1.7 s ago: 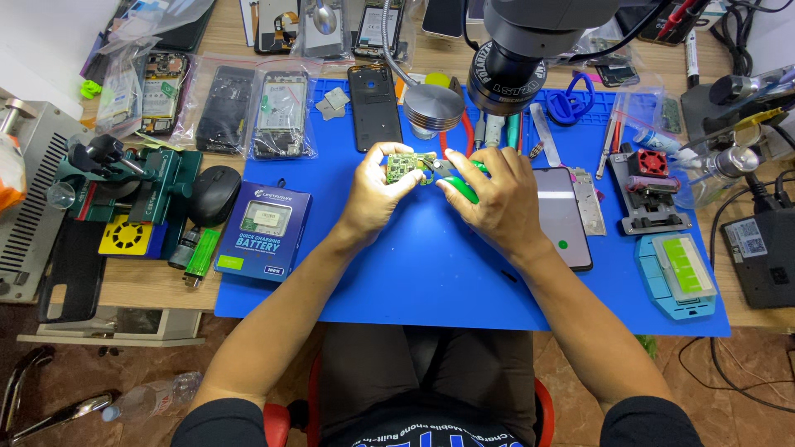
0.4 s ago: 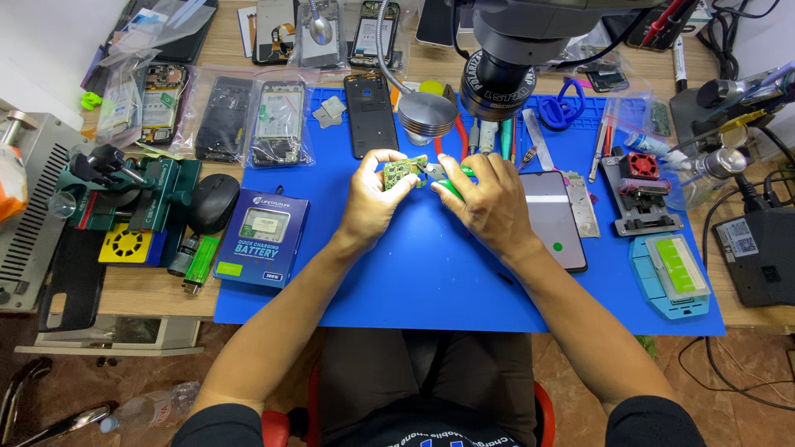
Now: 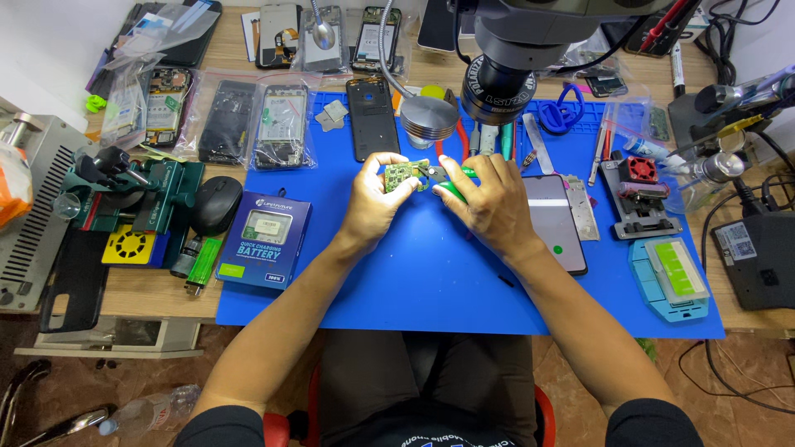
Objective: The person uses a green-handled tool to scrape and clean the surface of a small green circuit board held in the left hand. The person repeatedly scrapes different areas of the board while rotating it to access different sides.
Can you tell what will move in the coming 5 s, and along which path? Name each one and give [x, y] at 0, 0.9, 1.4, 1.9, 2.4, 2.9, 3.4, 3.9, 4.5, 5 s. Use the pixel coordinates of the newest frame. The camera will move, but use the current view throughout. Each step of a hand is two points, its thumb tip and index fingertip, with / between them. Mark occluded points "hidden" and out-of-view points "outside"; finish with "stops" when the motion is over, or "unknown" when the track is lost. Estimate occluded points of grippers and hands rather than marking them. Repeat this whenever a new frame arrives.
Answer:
small green circuit board: [406, 175] [401, 174] [400, 165] [400, 168] [406, 164] [415, 161] [414, 163] [409, 157] [413, 158] [417, 162]
left hand: [416, 182]/[406, 160] [410, 180]/[405, 155] [411, 170]/[409, 149] [402, 154]/[415, 152] [402, 154]/[411, 140] [407, 159]/[418, 137] [404, 160]/[417, 136] [392, 157]/[406, 141] [399, 156]/[412, 136] [406, 160]/[417, 134]

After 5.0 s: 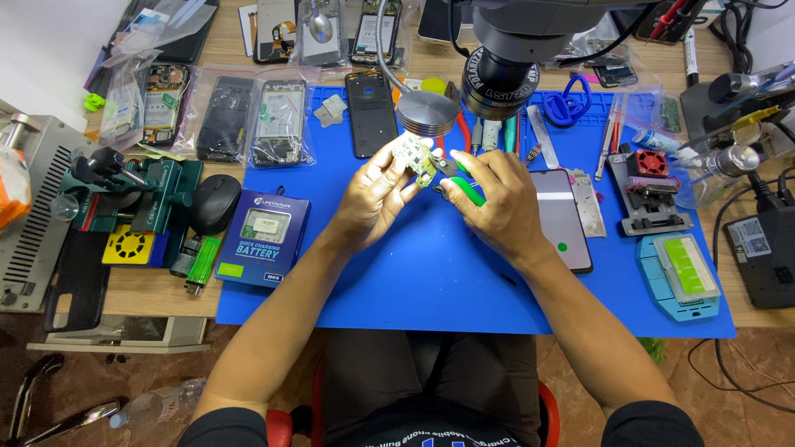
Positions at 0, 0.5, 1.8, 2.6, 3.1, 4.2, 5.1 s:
small green circuit board: [415, 158] [417, 158] [398, 181] [399, 181] [405, 173] [401, 177] [380, 158]
green-handled cutting pliers: [460, 179] [459, 178] [442, 193] [443, 192] [450, 187] [445, 189] [458, 191]
left hand: [404, 157]/[415, 129] [407, 160]/[418, 131] [422, 172]/[424, 162] [424, 173]/[425, 166] [429, 176]/[430, 157] [427, 170]/[427, 161] [403, 165]/[395, 137]
right hand: [447, 180]/[456, 156] [447, 182]/[456, 155] [430, 196]/[448, 175] [429, 197]/[451, 182] [435, 192]/[455, 173] [432, 193]/[453, 177] [444, 195]/[448, 164]

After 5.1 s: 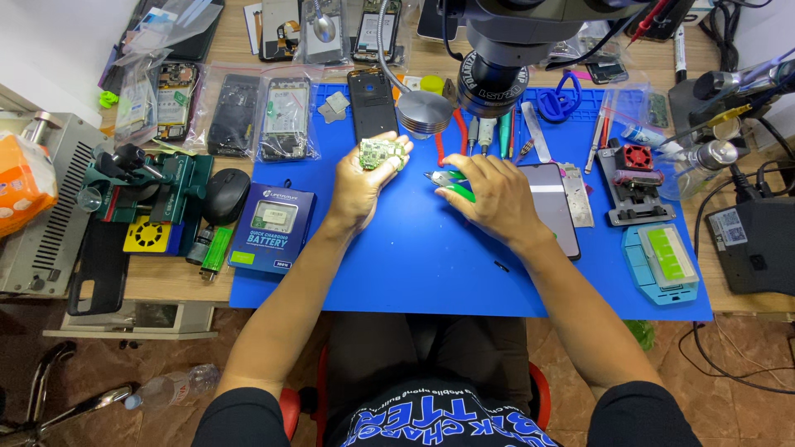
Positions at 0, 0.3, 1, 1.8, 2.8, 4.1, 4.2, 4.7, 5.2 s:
small green circuit board: [381, 154] [377, 154] [392, 155] [417, 160] [425, 165] [421, 162] stops
left hand: [403, 160]/[396, 134] [392, 158]/[390, 132] [387, 151]/[387, 142] [413, 164]/[419, 147] [423, 174]/[419, 148] [421, 178]/[419, 153] [422, 177]/[420, 151] [419, 180]/[418, 153] [424, 176]/[415, 142]
right hand: [442, 189]/[446, 160] [440, 210]/[423, 193] [443, 199]/[440, 173] [441, 176]/[445, 148] [440, 180]/[438, 156] [438, 183]/[436, 162] [437, 182]/[437, 162] [438, 182]/[437, 163] [439, 186]/[435, 169]

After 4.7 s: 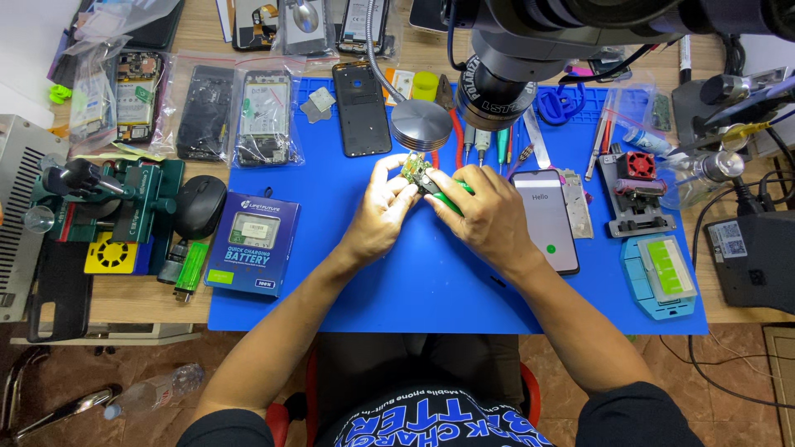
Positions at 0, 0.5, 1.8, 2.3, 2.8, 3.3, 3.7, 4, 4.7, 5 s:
green-handled cutting pliers: [443, 194] [447, 197] [461, 193] [441, 197] [440, 198] [439, 197] [436, 197] [435, 197] [441, 192] [441, 189]
left hand: [412, 189]/[411, 159] [419, 190]/[409, 151] [413, 179]/[414, 142] [417, 183]/[418, 146] [414, 181]/[415, 145] [416, 182]/[417, 146] [415, 179]/[413, 143] [414, 180]/[413, 143] [417, 183]/[414, 147] [419, 185]/[417, 151]
right hand: [433, 195]/[433, 175] [435, 202]/[431, 183] [447, 195]/[449, 170] [428, 200]/[430, 178] [425, 199]/[430, 180] [423, 197]/[428, 179] [422, 197]/[424, 177] [423, 198]/[424, 176] [431, 196]/[431, 181] [435, 195]/[433, 183]

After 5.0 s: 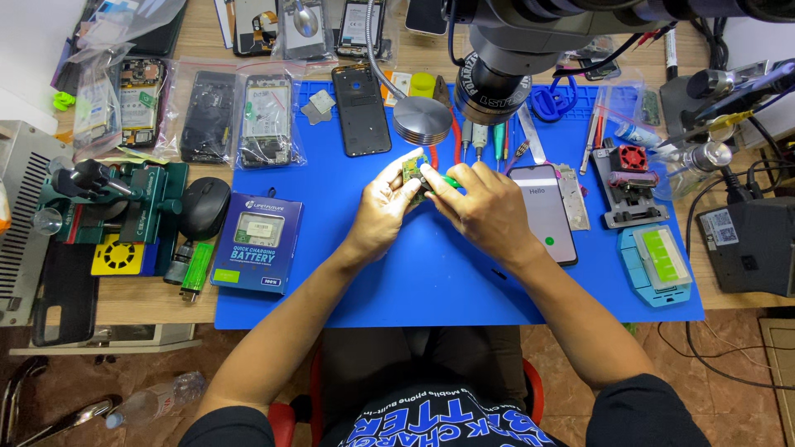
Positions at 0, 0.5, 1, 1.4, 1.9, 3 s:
small green circuit board: [414, 173] [413, 173] [413, 182] [415, 190] [414, 191] [412, 182]
left hand: [419, 182]/[416, 149] [418, 180]/[416, 147] [419, 183]/[419, 151] [423, 186]/[426, 162] [425, 187]/[429, 165] [414, 183]/[422, 157]

